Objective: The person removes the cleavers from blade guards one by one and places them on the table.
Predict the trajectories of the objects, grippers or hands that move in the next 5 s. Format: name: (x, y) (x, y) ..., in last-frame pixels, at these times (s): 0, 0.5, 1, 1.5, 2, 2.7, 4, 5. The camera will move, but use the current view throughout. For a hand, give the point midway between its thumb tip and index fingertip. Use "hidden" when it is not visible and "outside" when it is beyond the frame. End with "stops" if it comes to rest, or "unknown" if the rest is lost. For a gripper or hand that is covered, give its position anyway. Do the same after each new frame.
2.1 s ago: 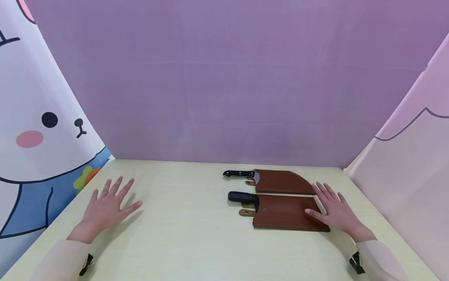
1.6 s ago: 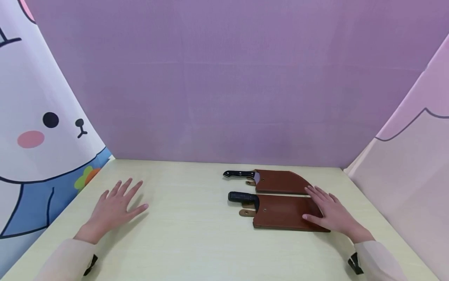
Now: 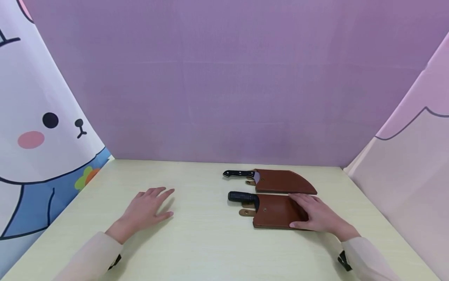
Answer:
left hand: (171, 202) (182, 203) (193, 200) (206, 202) (219, 201) (235, 194) (248, 200) (249, 200)
right hand: (289, 210) (285, 211) (281, 212) stops

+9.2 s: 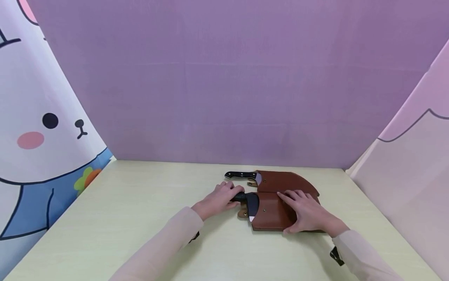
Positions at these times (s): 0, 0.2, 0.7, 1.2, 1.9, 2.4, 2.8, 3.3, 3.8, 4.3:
black rectangular cleaver: (251, 201) (250, 202) (249, 204) (249, 205) (247, 207) (246, 207) (245, 207) (243, 208) stops
rectangular brown leather blade guard: (288, 212) (288, 212) (289, 213) (291, 214) (293, 215) (294, 215) (295, 215) stops
left hand: (240, 198) (239, 198) (236, 198) (234, 198) (230, 199) unknown

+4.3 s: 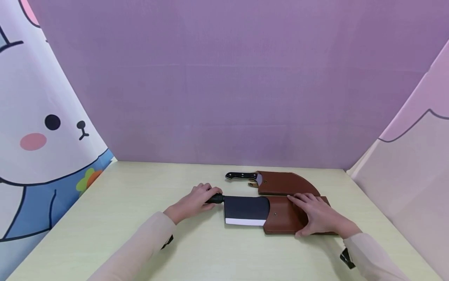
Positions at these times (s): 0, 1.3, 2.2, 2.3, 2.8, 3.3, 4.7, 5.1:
black rectangular cleaver: (241, 208) (237, 207) (232, 208) (232, 207) (227, 207) (219, 207) (196, 210) (195, 211)
left hand: (217, 200) (212, 200) (207, 200) (206, 200) (201, 201) (193, 200) (171, 202) (170, 204)

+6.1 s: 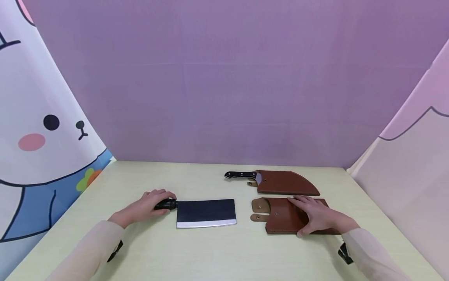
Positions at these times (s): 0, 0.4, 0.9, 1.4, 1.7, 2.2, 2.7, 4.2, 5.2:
left hand: (171, 206) (171, 205) (173, 205) (183, 202) (193, 200) (208, 193) (217, 186) (229, 175) (231, 176)
right hand: (292, 216) (293, 216) (293, 214) (288, 207) (286, 202) (283, 194) (284, 188) (279, 184) (278, 182)

